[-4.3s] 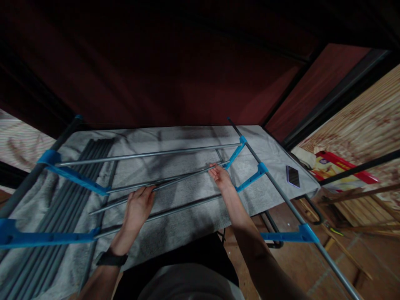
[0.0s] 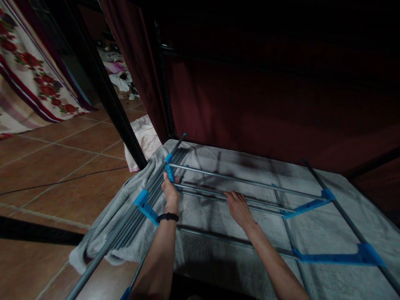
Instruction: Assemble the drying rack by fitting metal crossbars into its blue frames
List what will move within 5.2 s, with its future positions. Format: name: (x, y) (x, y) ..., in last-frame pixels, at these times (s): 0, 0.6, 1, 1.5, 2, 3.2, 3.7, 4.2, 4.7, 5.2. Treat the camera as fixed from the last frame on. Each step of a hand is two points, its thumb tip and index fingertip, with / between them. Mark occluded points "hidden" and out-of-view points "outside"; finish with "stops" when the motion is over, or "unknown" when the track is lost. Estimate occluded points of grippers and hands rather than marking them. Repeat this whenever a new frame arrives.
right hand: (229, 200)/(223, 195) (183, 189)/(174, 183) (178, 188)/(175, 182) (174, 185)/(175, 181) (172, 182)/(175, 180) (180, 189)/(180, 188) (179, 187)/(179, 188) (205, 193)/(207, 194) (204, 194)/(207, 194) (205, 195)/(206, 190)

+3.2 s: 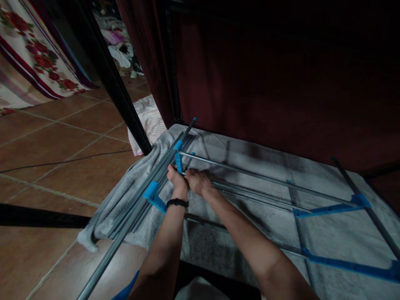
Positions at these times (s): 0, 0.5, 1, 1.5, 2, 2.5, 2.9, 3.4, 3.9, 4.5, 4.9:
right hand: (186, 179)/(186, 178) (185, 177)/(185, 178) (212, 185)/(214, 186) (212, 186)/(214, 186) (213, 187)/(213, 182) (245, 191)/(245, 192) (244, 190)/(243, 190) (264, 209)/(263, 197) (298, 221)/(299, 212) (298, 221)/(293, 214) (294, 219)/(293, 214)

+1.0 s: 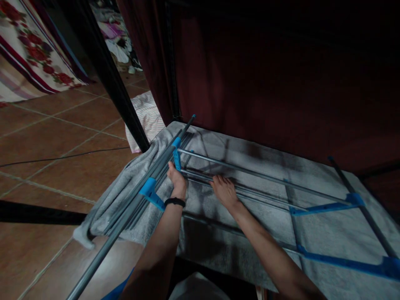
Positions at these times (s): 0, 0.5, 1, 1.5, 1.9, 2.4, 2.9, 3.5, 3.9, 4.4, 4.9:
right hand: (210, 182)/(212, 183) (210, 183)/(212, 183) (211, 184)/(211, 179) (243, 188)/(242, 189) (241, 188)/(240, 187) (261, 206)/(260, 194) (294, 218)/(294, 209) (294, 219)/(289, 211) (290, 216)/(289, 212) stops

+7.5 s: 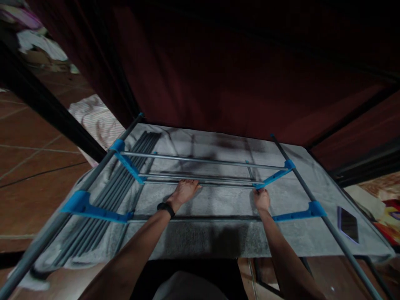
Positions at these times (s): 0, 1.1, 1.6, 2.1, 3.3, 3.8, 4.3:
left hand: (200, 187)/(197, 186) (201, 186)/(197, 185) (201, 186)/(198, 185) (148, 185)/(143, 184) unknown

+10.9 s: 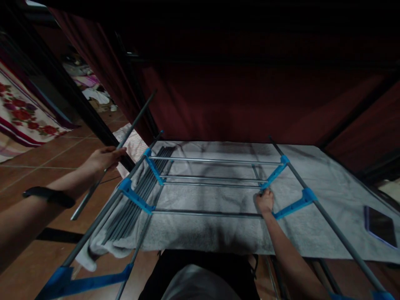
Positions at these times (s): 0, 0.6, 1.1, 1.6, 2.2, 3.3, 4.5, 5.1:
gray metal crossbar: hidden (182, 143) (227, 189) (215, 203) (210, 209) (213, 196) (204, 194) (207, 194)
right hand: (259, 195)/(264, 190) (260, 196)/(264, 189) (261, 196)/(264, 189) (260, 196)/(266, 187) (258, 208)/(257, 201) unknown

